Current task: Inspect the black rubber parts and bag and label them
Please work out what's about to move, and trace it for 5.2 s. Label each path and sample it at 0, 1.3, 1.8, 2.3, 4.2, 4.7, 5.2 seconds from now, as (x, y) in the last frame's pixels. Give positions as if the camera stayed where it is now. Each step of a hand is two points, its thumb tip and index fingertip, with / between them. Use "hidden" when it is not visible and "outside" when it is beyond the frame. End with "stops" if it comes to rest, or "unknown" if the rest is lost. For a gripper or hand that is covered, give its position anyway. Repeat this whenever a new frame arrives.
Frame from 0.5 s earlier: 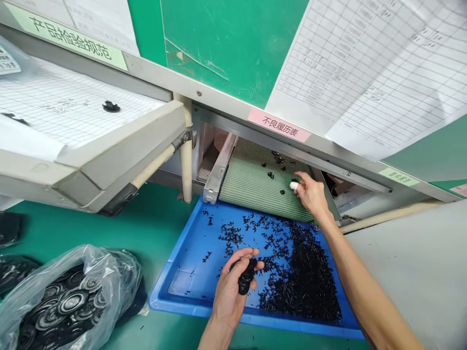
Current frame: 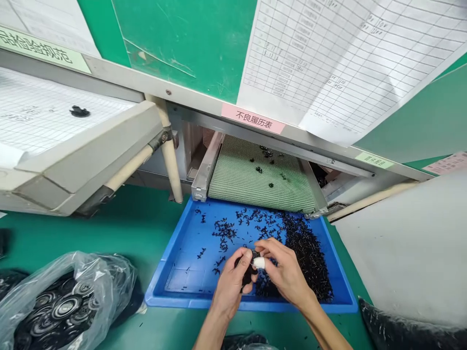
thin trimming knife: hidden hidden hidden (292, 302) (293, 347) (297, 321) (303, 290)
stack of black rubber discs: (247, 269) (239, 270) (231, 279) outside hidden hidden hidden
small black rubber part: (271, 185) (271, 185) (271, 185) (271, 185) (271, 185) (267, 192) (261, 240)
left hand: (252, 250)/(255, 259) (239, 245)/(244, 251) (231, 255)/(237, 255) (29, 330)/(44, 308) (262, 231)/(262, 220) (276, 199)/(277, 196) (267, 245)/(261, 237)

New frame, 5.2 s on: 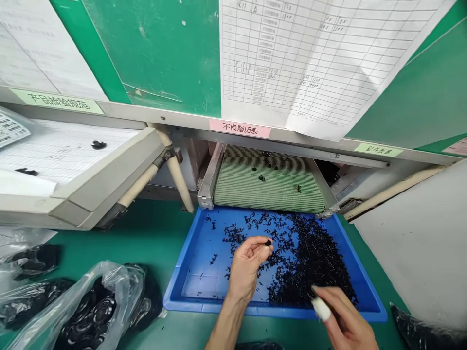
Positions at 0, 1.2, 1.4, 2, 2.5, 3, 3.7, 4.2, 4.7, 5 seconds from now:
thin trimming knife: (314, 295) (280, 207) (278, 212) (271, 233) (282, 242) (294, 252) hidden hidden hidden (295, 248)
small black rubber part: (268, 243) (252, 234) (254, 230) (260, 217) (259, 217) (261, 221) (247, 231) hidden hidden hidden
small black rubber part: (262, 178) (262, 178) (262, 178) (262, 178) (262, 178) (262, 178) (261, 179) (256, 222) stops
left hand: (270, 248)/(265, 240) (255, 237)/(250, 234) (246, 235)/(242, 230) (256, 219)/(258, 214) (254, 217)/(255, 211) (262, 222)/(259, 218) (248, 219)/(246, 218) (251, 217)/(254, 218) (256, 220)/(254, 215) (256, 221)/(254, 218)
right hand: (316, 298)/(304, 283) (284, 211)/(276, 205) (275, 184)/(266, 179) (258, 219)/(255, 213) (276, 229)/(265, 220) (272, 230)/(260, 222) (267, 181)/(259, 178) (261, 221)/(251, 219) (279, 230)/(266, 219) (273, 230)/(262, 221)

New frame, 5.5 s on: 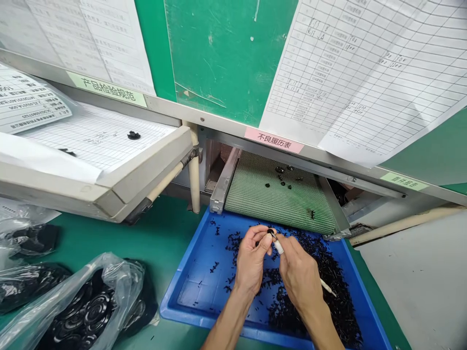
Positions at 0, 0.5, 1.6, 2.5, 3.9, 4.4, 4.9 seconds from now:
thin trimming knife: (306, 269) (276, 239) hidden (269, 234) hidden hidden (286, 252)
small black rubber part: (267, 185) (267, 185) (262, 231) (262, 231) hidden hidden hidden
small black rubber part: (282, 183) (282, 183) (282, 183) (282, 183) (261, 235) (271, 238) (270, 239)
left hand: (273, 235)/(269, 228) (269, 234)/(266, 229) (262, 231)/(263, 228) (264, 232)/(261, 229) (266, 234)/(263, 231) (273, 236)/(276, 231) (275, 238)/(273, 236)
right hand: (283, 246)/(273, 236) (280, 243)/(270, 246) (277, 239)/(260, 226) (276, 239)/(267, 243) (283, 243)/(270, 226) (290, 252)/(275, 236) (291, 253)/(279, 239)

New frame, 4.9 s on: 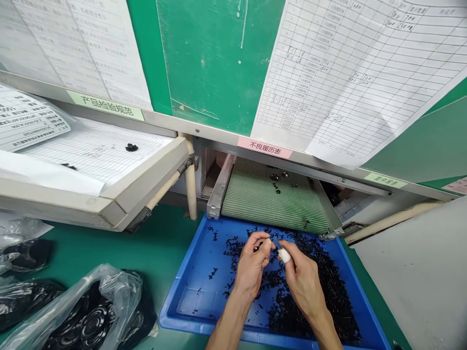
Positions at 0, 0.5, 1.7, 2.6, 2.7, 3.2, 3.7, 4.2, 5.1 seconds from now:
thin trimming knife: (282, 253) (285, 257) (290, 263) (282, 244) (283, 236) (278, 194) (288, 223) (302, 265) (304, 266)
small black rubber part: (267, 241) (270, 237) (270, 238) (265, 235) (260, 235) (256, 247) hidden hidden hidden
small black rubber ring: (278, 192) (278, 192) (278, 192) (278, 192) (278, 192) (279, 193) (266, 236) (264, 237) (269, 240)
left hand: (271, 240)/(270, 239) (270, 238)/(270, 232) (273, 242)/(269, 235) (268, 238)/(263, 233) (265, 236)/(260, 233) (258, 233)/(261, 235) (267, 237)/(267, 233) (268, 238)/(265, 233) (271, 240)/(267, 235)
right hand: (287, 254)/(276, 241) (289, 259)/(276, 245) (289, 260)/(276, 245) (281, 244)/(273, 242) (287, 236)/(280, 232) (282, 198)/(276, 198) (282, 242)/(263, 228) (283, 250)/(272, 244) (284, 252)/(272, 246)

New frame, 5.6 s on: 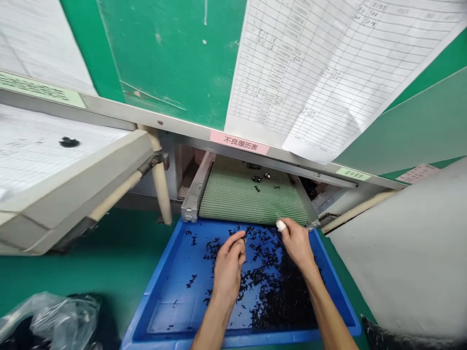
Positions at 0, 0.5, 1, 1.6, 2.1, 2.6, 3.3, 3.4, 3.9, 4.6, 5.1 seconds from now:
thin trimming knife: (279, 221) (309, 192) (275, 247) (278, 259) (282, 269) (273, 267) (274, 220) (278, 199) (292, 193) hidden hidden
small black rubber part: hidden hidden (253, 236) (250, 238) (251, 239) (244, 238) (241, 236) (240, 237) (234, 249) hidden hidden
left hand: (247, 238)/(245, 233) (240, 236)/(241, 235) (253, 240)/(253, 234) (249, 239)/(251, 233) (251, 239)/(250, 235) (247, 240)/(241, 237) (242, 235)/(240, 235) (242, 235)/(240, 233) (234, 232)/(237, 239) (236, 233)/(243, 234) (253, 241)/(254, 238)
right hand: (286, 223)/(279, 221) (284, 183)/(288, 181) (255, 237)/(255, 234) (269, 253)/(259, 235) (265, 252)/(257, 240) (258, 255)/(249, 241) (279, 224)/(272, 219) (282, 207)/(275, 204) (271, 178)/(267, 173) (262, 202)/(255, 199) (267, 245)/(249, 234)

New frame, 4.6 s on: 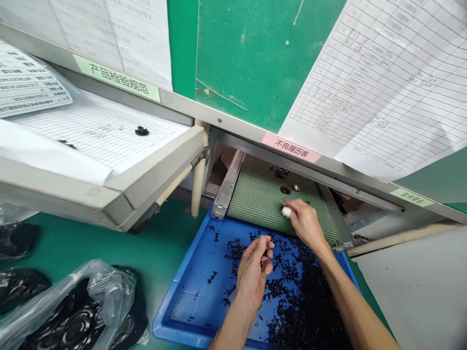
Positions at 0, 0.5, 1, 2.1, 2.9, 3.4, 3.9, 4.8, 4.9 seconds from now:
thin trimming knife: hidden hidden (311, 280) (289, 260) (290, 266) (307, 290) (293, 257) outside outside
small black rubber part: hidden (286, 250) (281, 244) (283, 248) (280, 247) (280, 245) (279, 243) hidden hidden
left hand: (266, 236)/(271, 238) (285, 249)/(282, 246) (283, 246)/(279, 238) (284, 247)/(282, 244) (284, 248)/(281, 244) (284, 248)/(278, 243) (282, 246)/(277, 242) outside outside
right hand: (291, 209)/(283, 204) (298, 256)/(280, 240) (300, 270)/(285, 254) (294, 264)/(280, 247) (297, 270)/(284, 252) (293, 265)/(281, 250) (294, 265)/(285, 259) outside outside

